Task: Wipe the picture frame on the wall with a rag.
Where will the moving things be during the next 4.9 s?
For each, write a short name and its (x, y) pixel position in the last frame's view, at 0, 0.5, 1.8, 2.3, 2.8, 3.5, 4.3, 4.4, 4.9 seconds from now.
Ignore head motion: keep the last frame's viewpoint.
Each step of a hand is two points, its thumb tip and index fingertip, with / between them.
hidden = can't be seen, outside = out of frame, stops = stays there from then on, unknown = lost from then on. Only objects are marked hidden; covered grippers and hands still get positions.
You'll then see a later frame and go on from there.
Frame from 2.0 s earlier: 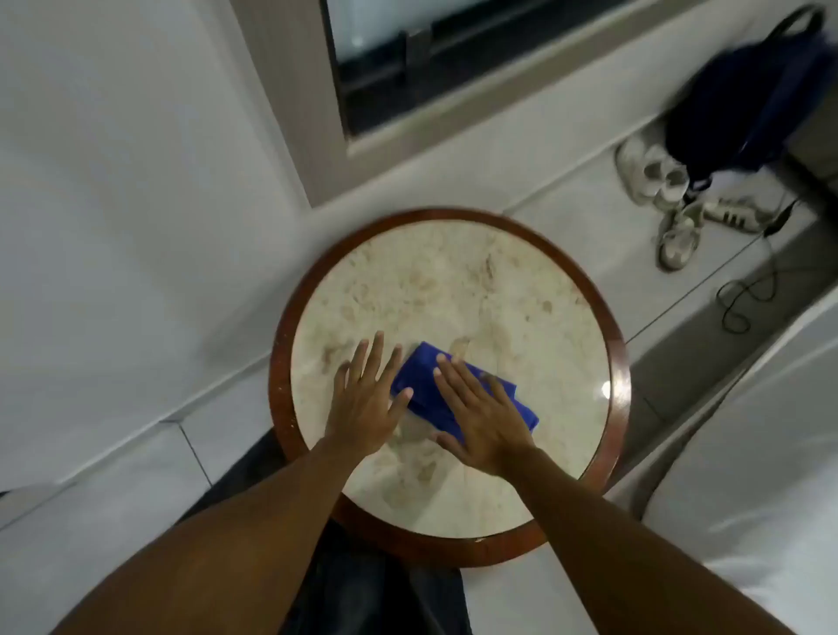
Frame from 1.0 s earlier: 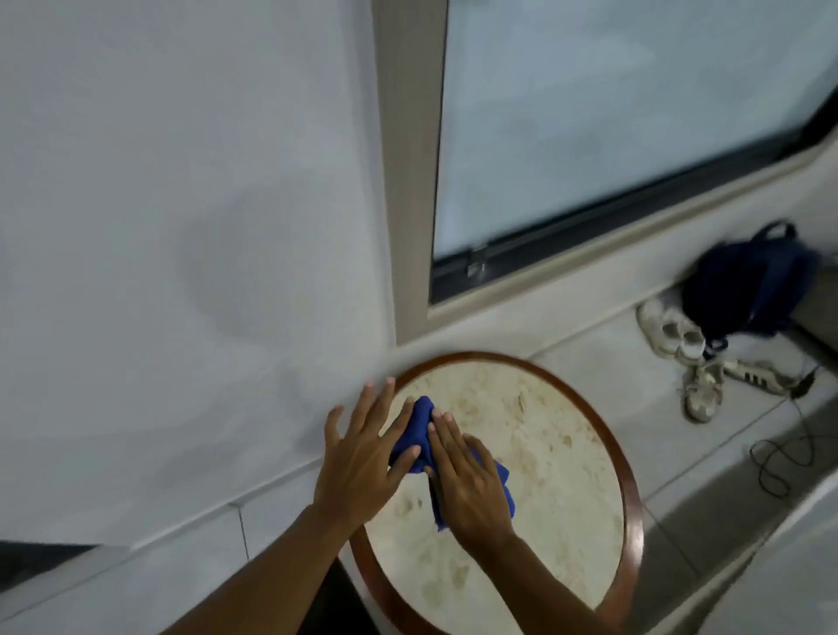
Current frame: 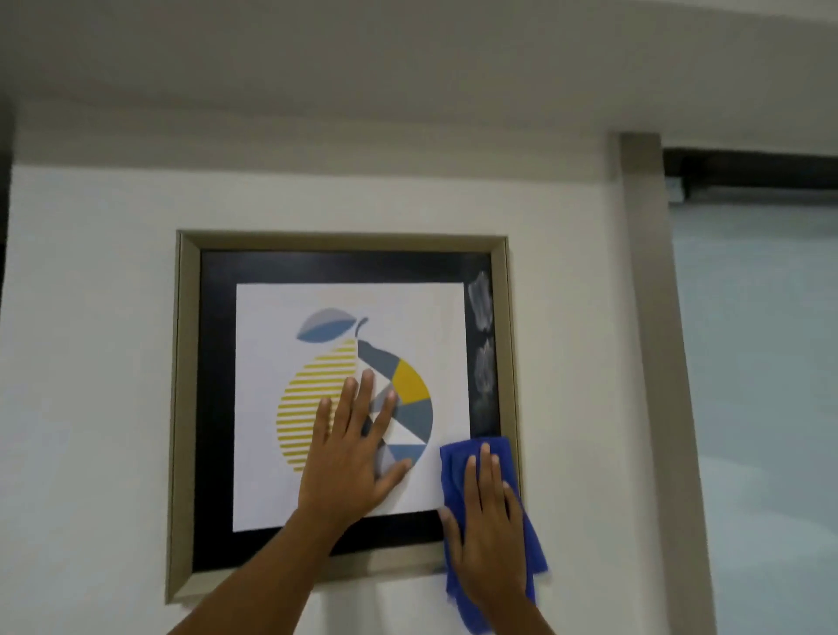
blue rag: (488, 530) (476, 428) (472, 366) (480, 512) (467, 364) (470, 393) (472, 584) (473, 602) (439, 627)
right hand: (450, 503)/(472, 459) (430, 382)/(471, 341) (439, 327)/(467, 292) (447, 458)/(475, 413) (448, 332)/(473, 298) (443, 344)/(468, 306) (459, 541)/(487, 506) (464, 551)/(490, 529) (426, 588)/(444, 557)

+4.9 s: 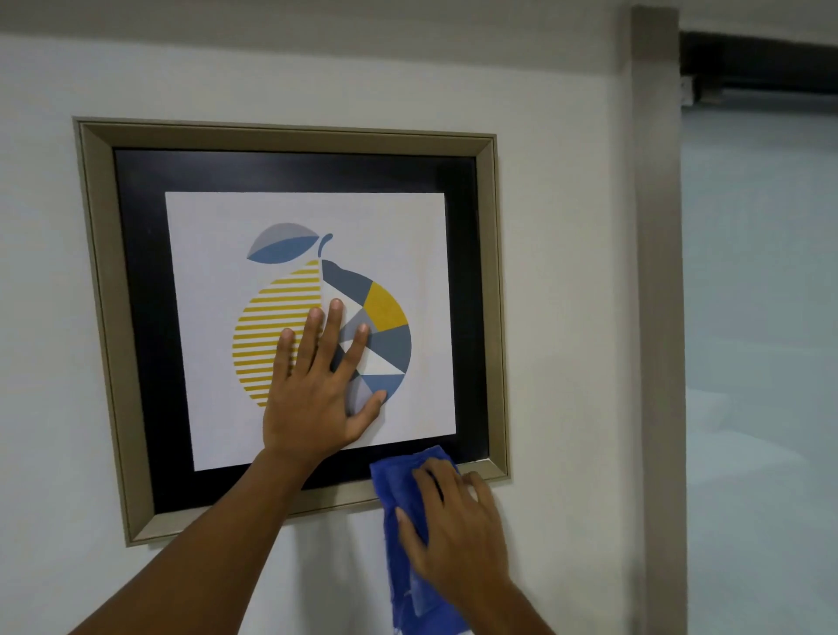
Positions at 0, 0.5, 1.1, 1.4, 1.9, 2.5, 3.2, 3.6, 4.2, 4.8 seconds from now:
blue rag: (420, 547) (436, 539) (447, 535) (462, 526) (441, 526) (435, 485) (460, 461) (485, 371) (470, 387) (487, 530)
left hand: (379, 385)/(357, 320) (382, 384)/(359, 319) (381, 385)/(357, 319) (381, 386)/(356, 320) (380, 386)/(356, 320) (380, 389)/(357, 323) (381, 390)/(358, 326) (381, 393)/(355, 333) (379, 391)/(358, 325) (461, 456)/(436, 404)
right hand: (407, 513)/(425, 482) (411, 502)/(431, 473) (398, 523)/(442, 468) (434, 518)/(464, 481) (402, 513)/(439, 513) (456, 424)/(469, 375) (477, 350)/(485, 305) (496, 224)/(472, 154) (447, 229)/(478, 187) (450, 373)/(473, 345)

